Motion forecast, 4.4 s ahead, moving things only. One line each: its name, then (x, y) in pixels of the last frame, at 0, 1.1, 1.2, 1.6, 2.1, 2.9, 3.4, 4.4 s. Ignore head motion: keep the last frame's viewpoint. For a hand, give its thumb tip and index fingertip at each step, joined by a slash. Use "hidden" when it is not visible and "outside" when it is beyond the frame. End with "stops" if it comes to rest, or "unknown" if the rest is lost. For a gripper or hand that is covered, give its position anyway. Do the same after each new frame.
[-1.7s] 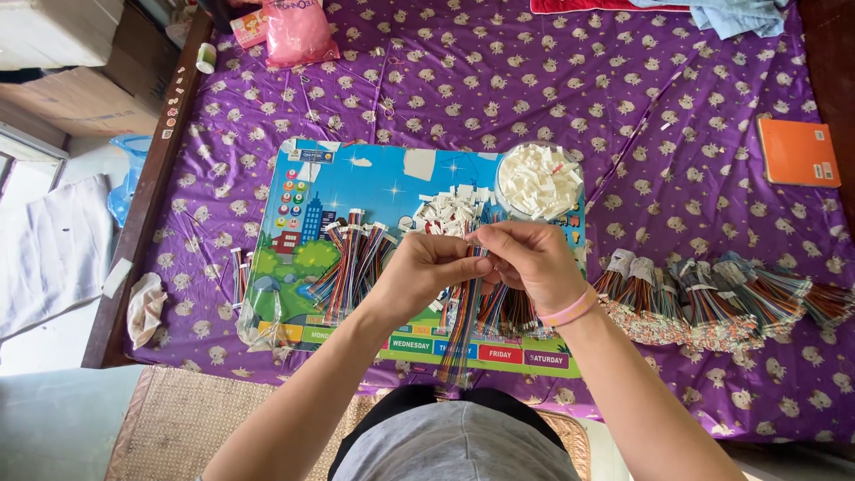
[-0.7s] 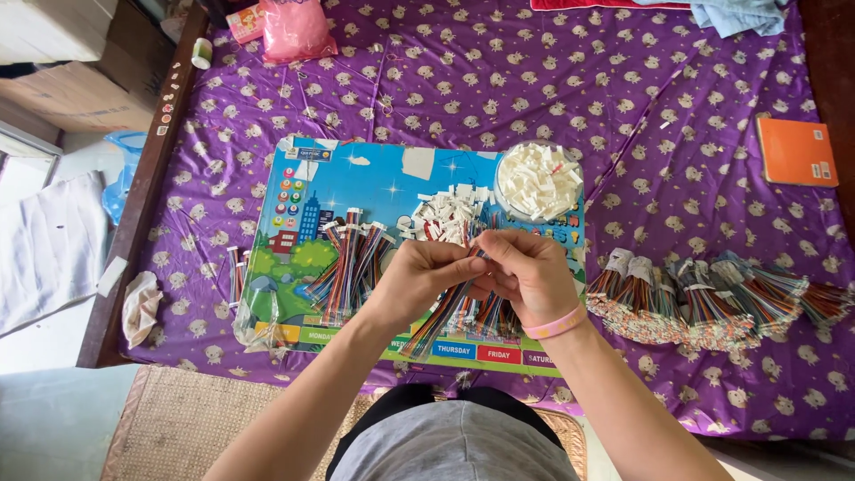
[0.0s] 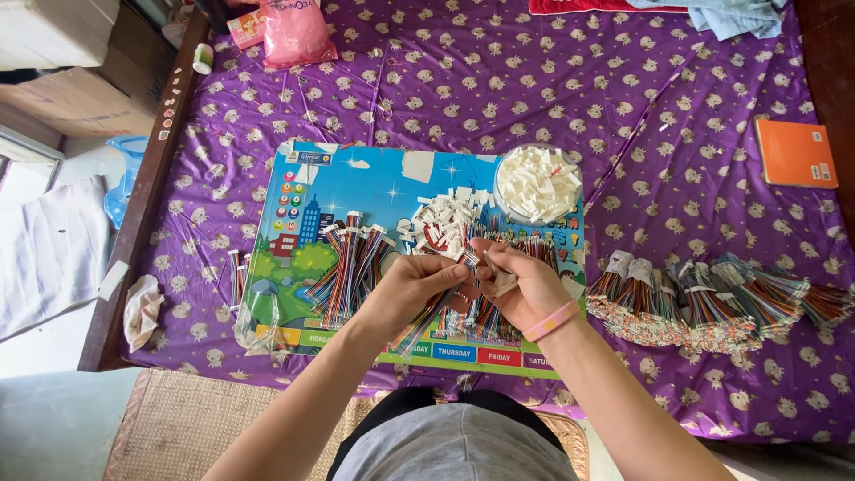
multicolored wire bundle: (433, 307) (426, 310) (425, 310) (408, 322) (403, 321) (396, 315) (398, 321) (435, 282)
small white plastic connectors: (504, 281) (506, 298) (505, 297) (518, 303) (525, 304) (508, 295) (499, 289) (498, 277)
left hand: (469, 270)/(475, 282) (469, 274)/(474, 288) (471, 278)/(474, 293) (466, 304)/(468, 313) (463, 304)/(466, 312) (460, 300)/(459, 309) (455, 303)/(454, 316) (452, 283)/(449, 300)
right hand: (490, 257)/(477, 242) (482, 269)/(476, 259) (483, 266)/(473, 261) (482, 288)/(471, 280) (488, 292)/(476, 277) (478, 290)/(470, 278) (463, 302)/(462, 295) (463, 283)/(462, 279)

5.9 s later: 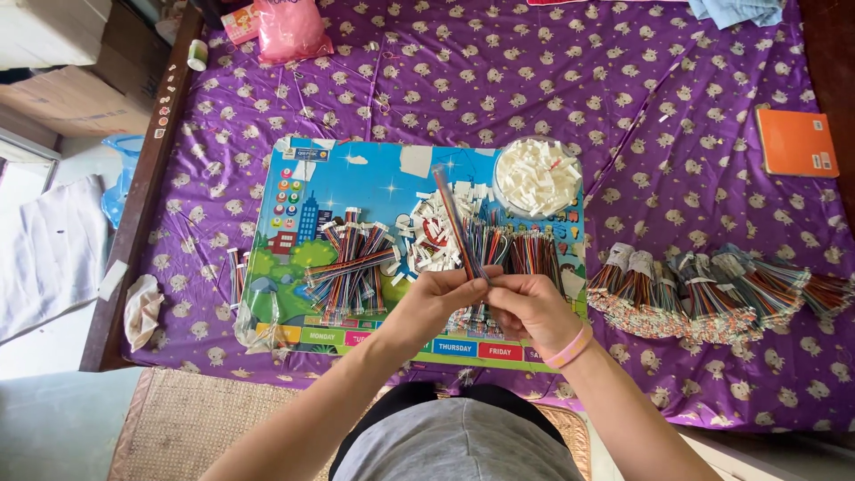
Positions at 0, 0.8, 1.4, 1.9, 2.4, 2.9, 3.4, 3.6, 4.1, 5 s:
multicolored wire bundle: (458, 238) (438, 218) (456, 289) (455, 299) (453, 305) (441, 302) (429, 305) (431, 315) (426, 316) (420, 326)
left hand: (490, 284)/(502, 284) (457, 222)/(468, 224) (472, 226)/(479, 238) (488, 259)/(488, 267) (490, 263)/(485, 279) (487, 255)/(489, 271) (465, 261)/(468, 273) (470, 280)/(474, 292) (467, 283)/(471, 295) (473, 309)/(474, 316)
right hand: (486, 296)/(475, 298) (473, 280)/(469, 292) (493, 239)/(479, 251) (476, 229)/(469, 241) (480, 231)/(469, 240) (479, 231)/(470, 236) (491, 260)/(474, 242) (485, 265)/(473, 248) (482, 278)/(467, 261) (477, 293)/(461, 288)

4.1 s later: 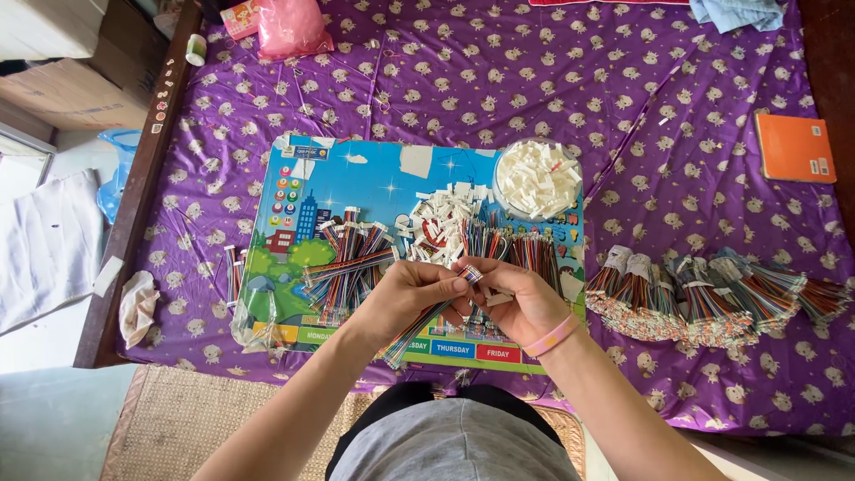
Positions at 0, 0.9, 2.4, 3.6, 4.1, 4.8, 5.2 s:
multicolored wire bundle: (426, 318) (420, 328) (407, 316) stops
small white plastic connectors: (500, 298) hidden (518, 307) (513, 308) (514, 308) (516, 305) (523, 306)
left hand: (468, 286)/(472, 298) (474, 312)/(475, 319) (461, 302)/(464, 310) stops
right hand: (482, 280)/(468, 263) (478, 295)/(461, 290) (488, 290)/(473, 285) (485, 281)/(476, 285) (485, 280)/(474, 281) stops

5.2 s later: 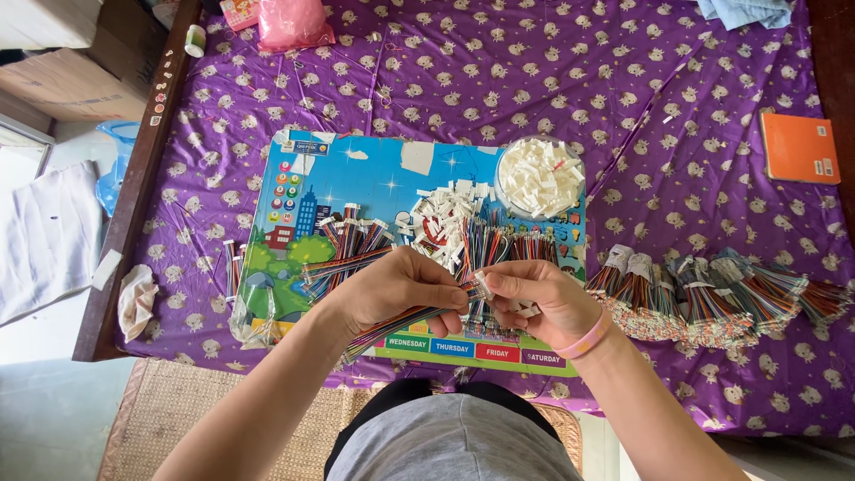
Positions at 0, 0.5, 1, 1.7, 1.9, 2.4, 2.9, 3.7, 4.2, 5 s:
multicolored wire bundle: (406, 317) (405, 317) (403, 321) (402, 320) (400, 319) (405, 326) (408, 325) (450, 293) (446, 284) (380, 274)
left hand: (467, 303)/(469, 309) (463, 301)/(466, 309) (463, 306)/(465, 315) (462, 303)/(466, 310) (461, 305)/(463, 313) (464, 301)/(468, 313) (460, 297)/(467, 320) (456, 287)/(455, 315) (453, 286)/(447, 305) (422, 270)/(427, 277)
right hand: (491, 282)/(477, 279) (488, 285)/(476, 283) (486, 291)/(473, 286) (477, 288)/(468, 284) (477, 291)/(469, 286) (477, 288)/(471, 283) (477, 286)/(469, 284) (471, 288)/(465, 286) (474, 285)/(468, 279) (503, 273)/(498, 272)

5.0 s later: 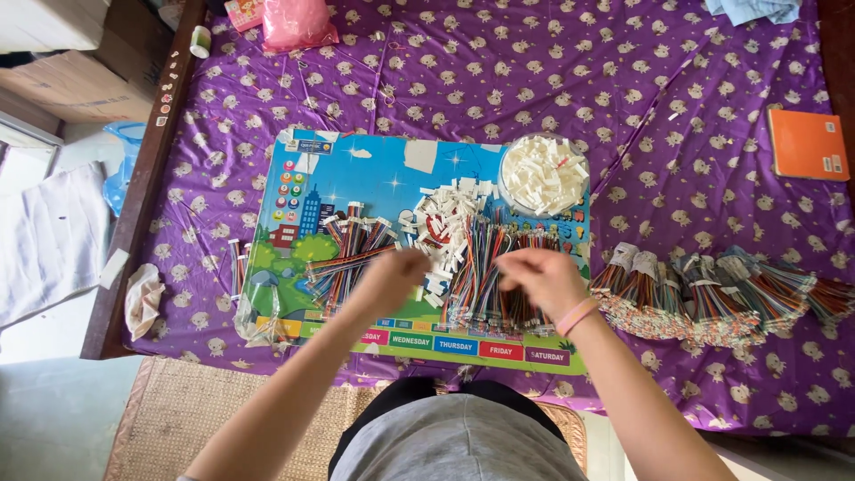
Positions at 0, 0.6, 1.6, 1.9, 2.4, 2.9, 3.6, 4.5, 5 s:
multicolored wire bundle: (381, 271) (368, 262) (358, 261) stops
multicolored wire bundle: hidden (549, 282) (473, 225) (467, 219) (443, 240) (452, 300) (439, 303) (421, 320) (412, 310)
left hand: (423, 267)/(428, 274) (415, 247)/(410, 224) (502, 271)/(510, 267) (487, 256)/(505, 248) (428, 187)/(443, 186) (489, 252)/(490, 260) (482, 254)/(486, 265) (472, 289)/(477, 295) (463, 285)/(468, 292)
right hand: (503, 269)/(499, 269) (547, 322)/(555, 332) (491, 291)/(486, 304) (491, 280)/(491, 295) (476, 288)/(473, 306) (484, 219)/(479, 243) (482, 225)/(476, 236) (479, 266)/(472, 245) (477, 279)/(463, 260)

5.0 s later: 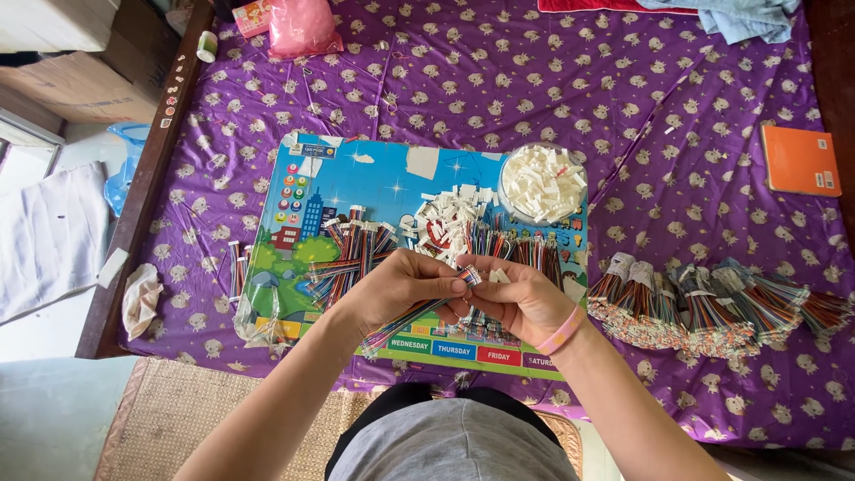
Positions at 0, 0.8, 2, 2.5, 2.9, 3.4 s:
small white plastic connectors: (498, 278) (510, 300) (512, 301) hidden hidden hidden
left hand: (467, 288)/(471, 295) (461, 301)/(465, 305) (462, 300)/(463, 306) (461, 301)/(461, 308) (459, 309)/(463, 316) (466, 309)/(461, 321)
right hand: (479, 283)/(465, 265) (485, 285)/(476, 280) (483, 288)/(475, 283) (475, 291)/(470, 286) (472, 301)/(469, 299) (475, 302)/(473, 296)

